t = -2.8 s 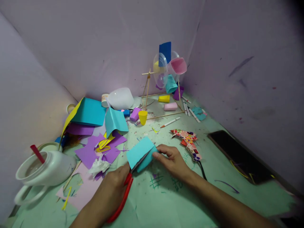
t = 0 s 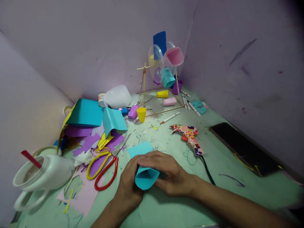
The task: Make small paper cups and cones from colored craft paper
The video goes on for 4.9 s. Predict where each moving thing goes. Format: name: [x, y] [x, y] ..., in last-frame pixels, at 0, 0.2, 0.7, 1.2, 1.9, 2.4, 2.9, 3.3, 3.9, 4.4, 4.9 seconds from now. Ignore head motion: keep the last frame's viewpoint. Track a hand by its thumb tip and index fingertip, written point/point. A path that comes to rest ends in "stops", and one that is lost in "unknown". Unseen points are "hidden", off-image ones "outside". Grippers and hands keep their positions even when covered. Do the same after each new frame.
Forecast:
turquoise paper tube: [147, 177] [146, 170] [143, 164] [142, 162] [155, 165] [166, 146] [150, 160] [149, 171] [152, 175] [153, 179] [153, 179]
left hand: [145, 175]/[147, 159] [146, 176]/[149, 161] [148, 170]/[145, 162] [150, 167]/[145, 162] [153, 170]/[153, 161] [141, 163]/[142, 154] [147, 169]/[142, 156] [144, 173]/[142, 154] [146, 170]/[141, 176] [144, 167]/[145, 173] [148, 167]/[145, 177]
right hand: [149, 179]/[138, 165] [147, 181]/[139, 161] [142, 180]/[138, 160] [148, 171]/[144, 163] [148, 180]/[144, 155] [170, 131]/[165, 131] [153, 156]/[152, 150] [146, 182]/[139, 165] [148, 170]/[147, 170] [150, 163]/[150, 165] [148, 165]/[148, 167]

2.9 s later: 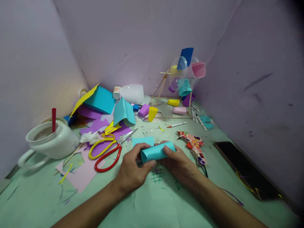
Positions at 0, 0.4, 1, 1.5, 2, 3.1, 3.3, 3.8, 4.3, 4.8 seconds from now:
scissors with red and yellow handles: [117, 143] [117, 143] [117, 143] [117, 143] [117, 143] [117, 143] [117, 144] [107, 138] [95, 129] [133, 159]
turquoise paper tube: [157, 153] [156, 161] [158, 165] [158, 170] [158, 170] [163, 165] [162, 166] [165, 163] [167, 163] [172, 156]
left hand: [152, 160]/[149, 148] [150, 163]/[150, 146] [153, 159]/[147, 164] [152, 156]/[151, 163] [155, 158]/[149, 167] [152, 165]/[148, 173] [112, 151]/[115, 142] [106, 148]/[107, 133] [112, 134]/[109, 135] [136, 162]/[142, 151]
right hand: [163, 148]/[160, 145] [153, 169]/[147, 153] [156, 160]/[153, 160] [158, 155]/[156, 157] [156, 156]/[154, 159] [159, 151]/[159, 153] [157, 152]/[160, 154] [160, 150]/[160, 151] [161, 150]/[162, 151] [168, 146]/[167, 146]

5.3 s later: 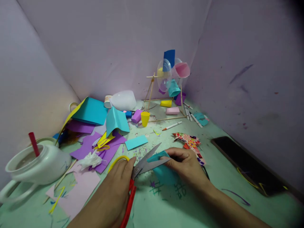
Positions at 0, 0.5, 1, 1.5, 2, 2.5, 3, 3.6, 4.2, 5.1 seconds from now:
scissors with red and yellow handles: [133, 177] [132, 176] [133, 176] [134, 176] [133, 176] [127, 170] [129, 173] [129, 173] [132, 174] [133, 176]
turquoise paper tube: [164, 168] [164, 167] [165, 170] [166, 172] [166, 172] [166, 167] [166, 164] [167, 162] [165, 168] [168, 170]
left hand: [129, 183]/[136, 160] [129, 182]/[136, 160] [124, 180]/[135, 161] [128, 179]/[139, 163] [126, 181]/[137, 166] [128, 174]/[137, 163] [125, 181]/[135, 160] [125, 181]/[136, 159] [128, 179]/[137, 161] [128, 181]/[138, 165]
right hand: [158, 161]/[159, 157] [160, 158]/[160, 156] [159, 164]/[159, 159] [160, 165]/[161, 161] [161, 161]/[162, 164] [160, 156]/[160, 156] [164, 151]/[163, 152] [164, 152]/[164, 152] [162, 158]/[162, 157] [163, 159]/[164, 158]

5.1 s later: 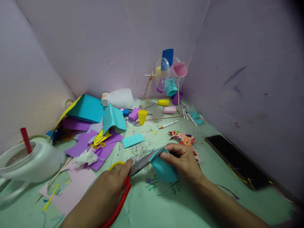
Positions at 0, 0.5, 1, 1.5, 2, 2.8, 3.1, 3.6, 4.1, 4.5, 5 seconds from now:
scissors with red and yellow handles: [129, 173] [130, 172] [131, 173] [131, 175] [131, 174] [113, 158] stops
turquoise paper tube: [164, 166] [163, 165] [163, 167] [161, 170] [161, 170] [155, 166] [154, 184] [154, 190] [142, 173] [140, 176] [146, 178]
left hand: [124, 178]/[135, 163] [126, 175]/[136, 163] [127, 177]/[135, 166] [126, 179]/[135, 169] [124, 178]/[132, 170] [110, 163]/[109, 154] [132, 177]/[135, 163] [151, 197]/[150, 164] [145, 183]/[141, 160] [141, 178]/[145, 172] [142, 175]/[148, 172]
right hand: [160, 155]/[160, 155] [159, 154]/[159, 154] [157, 157]/[157, 157] [155, 159]/[155, 161] [154, 157]/[157, 158] [153, 156]/[151, 154] [149, 168]/[141, 159] [145, 181]/[140, 149] [142, 198]/[139, 159] [143, 187]/[139, 165] [148, 172]/[142, 169]

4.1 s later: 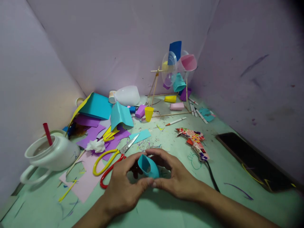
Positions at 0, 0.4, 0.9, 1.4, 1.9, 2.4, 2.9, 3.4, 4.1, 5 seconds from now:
scissors with red and yellow handles: [121, 153] [121, 153] [121, 153] [121, 153] [121, 153] [121, 153] [121, 153] [122, 152] [120, 148] [135, 165]
turquoise paper tube: [149, 167] [147, 169] [153, 172] [153, 175] [153, 171] [153, 167] [154, 170] [159, 166] [161, 161] [163, 157]
left hand: [151, 176]/[147, 155] [148, 171]/[152, 166] [149, 169]/[154, 166] [147, 165]/[153, 170] [144, 160]/[146, 167] [153, 167]/[154, 171] [148, 164]/[147, 172] [116, 167]/[121, 156] [119, 155]/[116, 143] [127, 168]/[137, 150]
right hand: [149, 189]/[146, 153] [150, 180]/[146, 160] [155, 166]/[149, 162] [154, 163]/[150, 164] [150, 168]/[150, 170] [152, 163]/[150, 164] [153, 161]/[152, 165] [156, 154]/[158, 159] [159, 148]/[163, 153] [163, 151]/[161, 150]

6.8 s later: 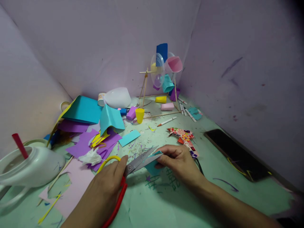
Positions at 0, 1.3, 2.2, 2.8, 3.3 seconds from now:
right hand: [153, 158]/[152, 156] [153, 151]/[154, 152] [154, 155]/[153, 154] stops

